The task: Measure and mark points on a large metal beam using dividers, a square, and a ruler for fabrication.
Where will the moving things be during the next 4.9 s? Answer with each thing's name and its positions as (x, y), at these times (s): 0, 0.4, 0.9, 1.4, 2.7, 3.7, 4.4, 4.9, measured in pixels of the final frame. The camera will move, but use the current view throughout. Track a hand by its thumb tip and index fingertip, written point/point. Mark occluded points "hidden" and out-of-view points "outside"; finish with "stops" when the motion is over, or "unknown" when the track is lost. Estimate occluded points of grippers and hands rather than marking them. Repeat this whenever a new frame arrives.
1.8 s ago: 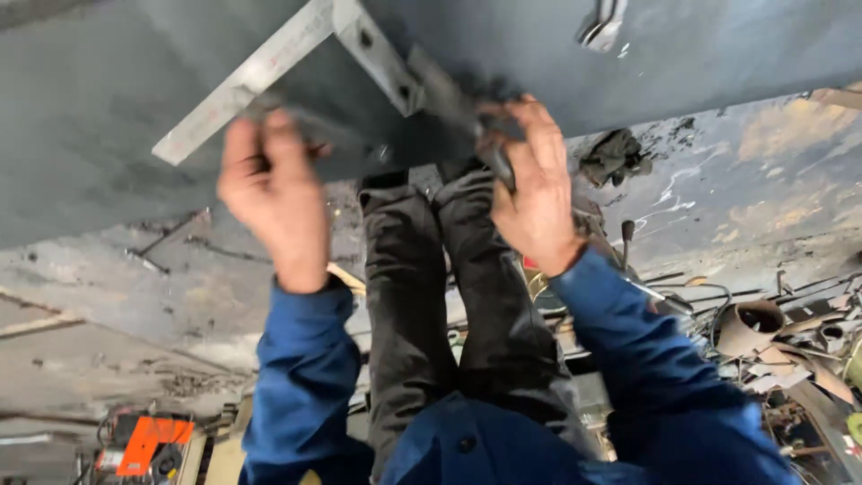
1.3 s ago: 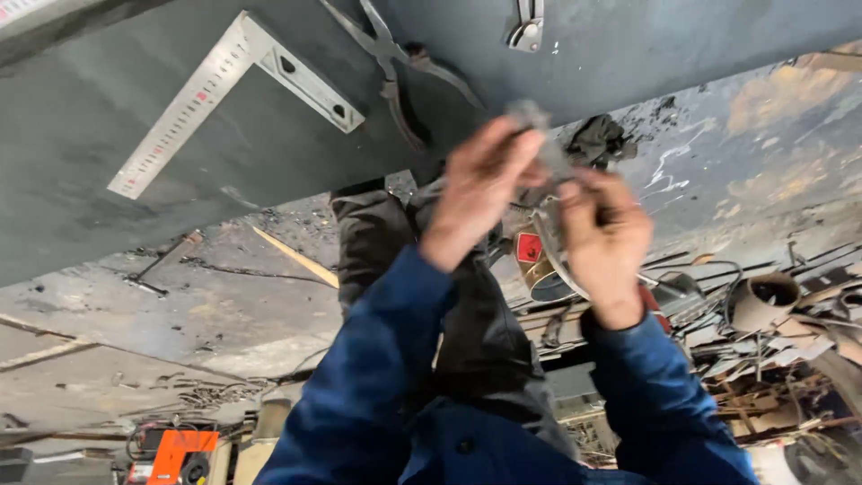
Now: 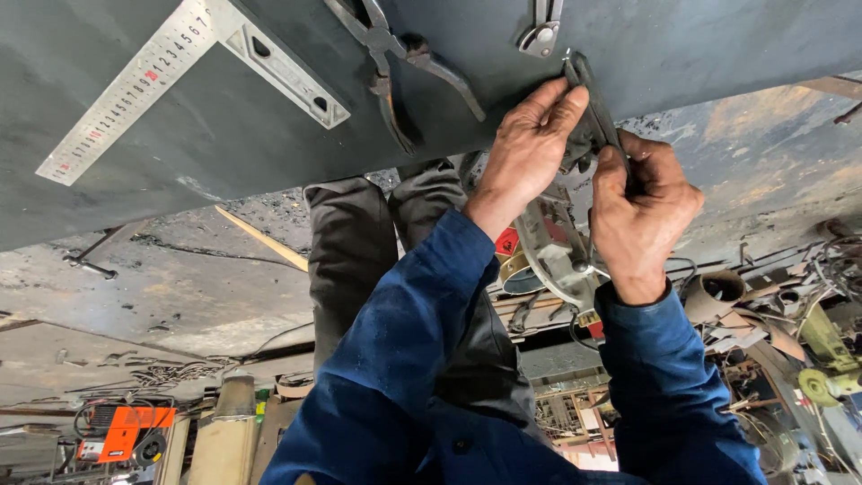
dark steel dividers: (601, 121) (600, 119) (597, 93) (604, 104) (588, 156) outside outside outside
left hand: (580, 103)/(573, 90) (578, 105)/(567, 91) (576, 122)/(591, 111) (607, 105)/(613, 131) (389, 239)/(400, 247) outside outside outside
right hand: (614, 159)/(618, 145) (613, 157)/(616, 143) (622, 96)/(620, 99) (622, 131)/(624, 125) (614, 168)/(610, 187) outside outside outside

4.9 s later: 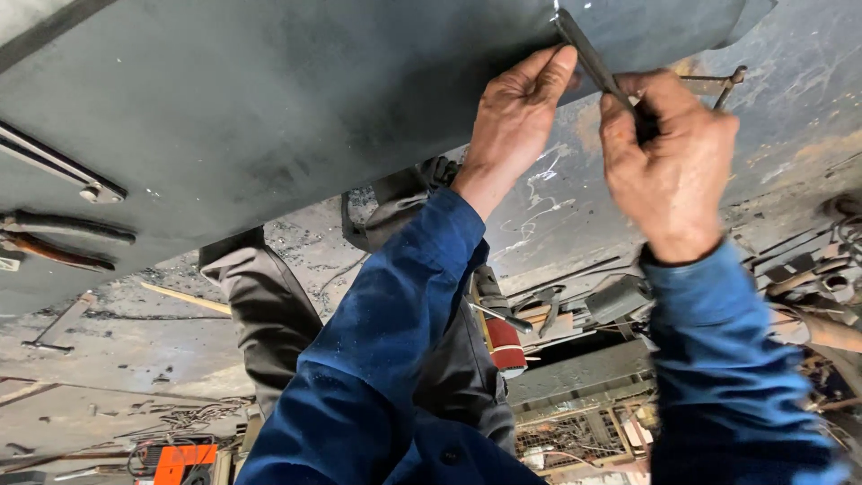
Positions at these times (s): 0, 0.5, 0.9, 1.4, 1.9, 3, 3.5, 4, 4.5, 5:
dark steel dividers: (598, 74) (596, 63) (569, 46) (609, 43) (600, 69) (226, 303) outside (19, 340) outside outside
left hand: (566, 66)/(574, 57) (562, 82)/(561, 63) (561, 94)/(566, 71) (584, 52)/(609, 73) (587, 60)/(592, 90) (219, 294)/(240, 282) outside unknown
right hand: (620, 101)/(613, 94) (629, 61)/(627, 68) (606, 59)/(627, 62) (634, 48)/(635, 49) (620, 95)/(631, 62) (252, 325)/(256, 344) outside (31, 361)/(43, 352) outside outside

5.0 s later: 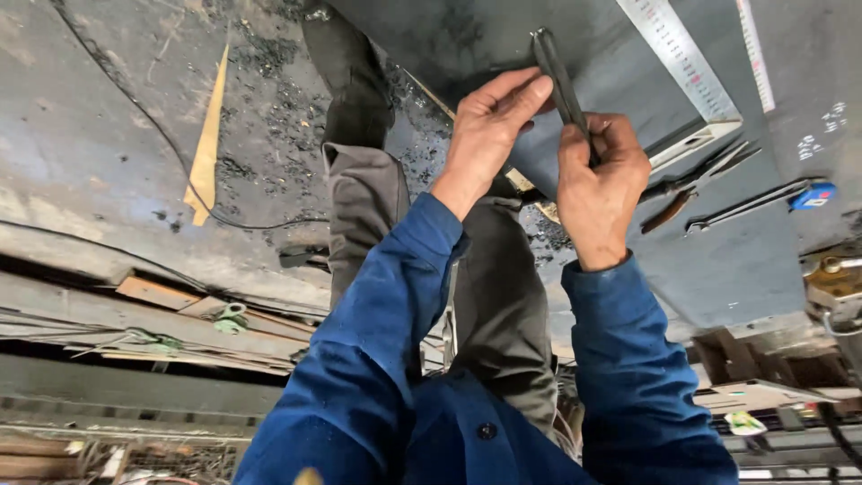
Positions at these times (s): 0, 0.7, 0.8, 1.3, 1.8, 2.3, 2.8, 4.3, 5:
dark steel dividers: (563, 94) (568, 88) (554, 75) (558, 73) (530, 84) (549, 56) hidden hidden hidden
left hand: (542, 94)/(544, 77) (543, 87)/(549, 73) (543, 88)/(554, 78) (546, 62)/(560, 86) (538, 75)/(530, 107) (389, 79)/(403, 108) outside outside outside
right hand: (575, 138)/(575, 134) (577, 116)/(583, 109) (568, 108)/(580, 100) (565, 94)/(572, 94) (515, 136)/(530, 102) (583, 56)/(560, 72) outside unknown

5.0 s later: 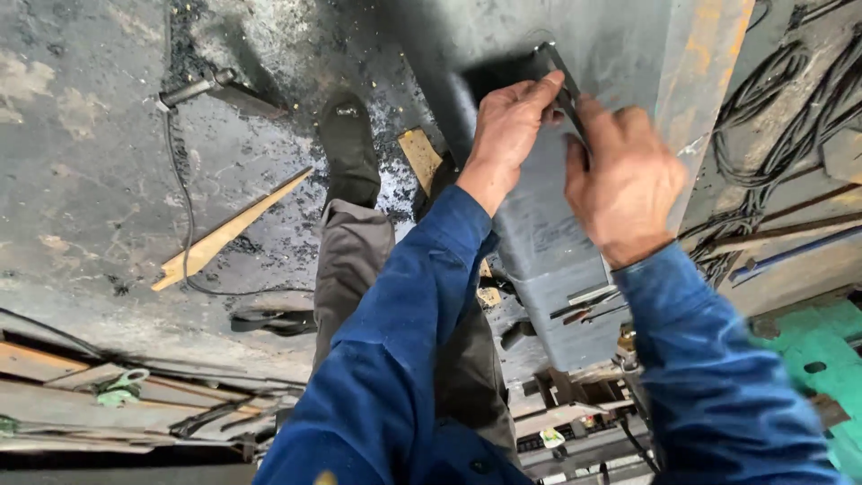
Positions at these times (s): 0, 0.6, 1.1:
dark steel dividers: (570, 97) (583, 86) (514, 205)
left hand: (552, 78)/(560, 103) (432, 152)/(454, 171) (515, 225)/(513, 231)
right hand: (570, 131)/(584, 97) (617, 92)/(604, 96) (552, 276)/(549, 270)

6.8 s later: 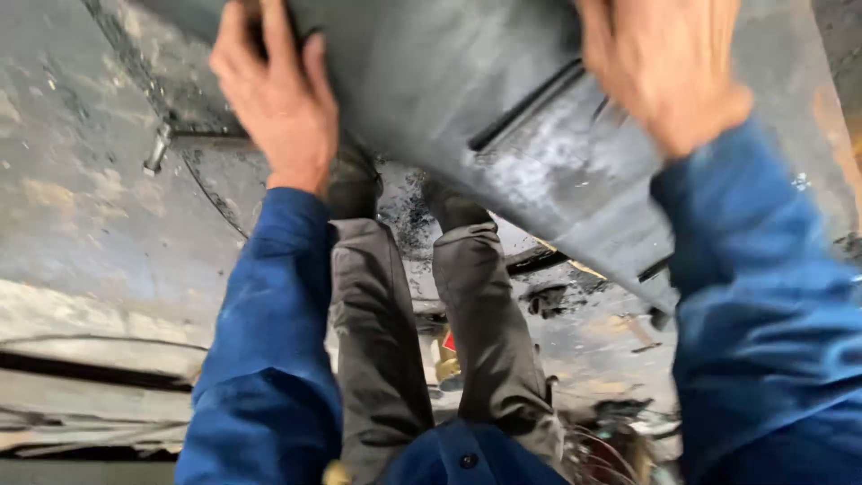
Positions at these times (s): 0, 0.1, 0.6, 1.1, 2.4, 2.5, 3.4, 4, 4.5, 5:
long-nose pliers: hidden hidden (720, 261) (702, 252) stops
dark steel dividers: hidden hidden (542, 72) (517, 116) stops
shiny steel dividers: hidden hidden (802, 274) (752, 274) (837, 259) (831, 261) (679, 226) (659, 211) (667, 214) (668, 202)
steel try square: hidden hidden (695, 172) (647, 177) (649, 183) (642, 179) (649, 173) (644, 168) stops
left hand: (314, 38)/outside (310, 47)/outside (635, 156)/(648, 113) (637, 177)/(651, 125) (639, 194)/(668, 144) (630, 189)/(660, 140) (644, 175)/(659, 152) (647, 200)/(633, 184) (639, 194)/(627, 188) (639, 191)/(626, 192)

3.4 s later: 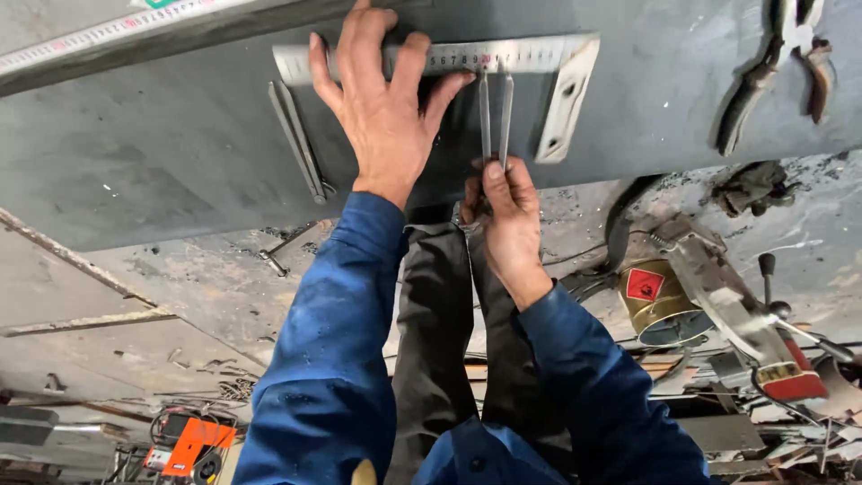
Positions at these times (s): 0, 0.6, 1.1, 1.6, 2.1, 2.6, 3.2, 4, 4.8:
shiny steel dividers: (496, 128) (486, 116) (486, 117) (482, 99) (478, 105) (477, 116) (480, 118) (473, 122) (468, 119)
left hand: (468, 74)/(428, 51) (469, 111)/(451, 101) (471, 105)/(469, 100) (478, 96)/(475, 104) (478, 100)/(473, 110) (477, 103)/(473, 110) (481, 103)/(474, 112) (472, 110)/(468, 119) (473, 110)/(469, 121)
right hand: (495, 168)/(478, 168) (496, 150)/(485, 153) (504, 146)/(494, 142) (504, 123)/(500, 139) (503, 125)/(500, 145) (503, 125)/(500, 145) (502, 124)/(497, 145) (496, 129)/(494, 139) (494, 119)/(503, 139)

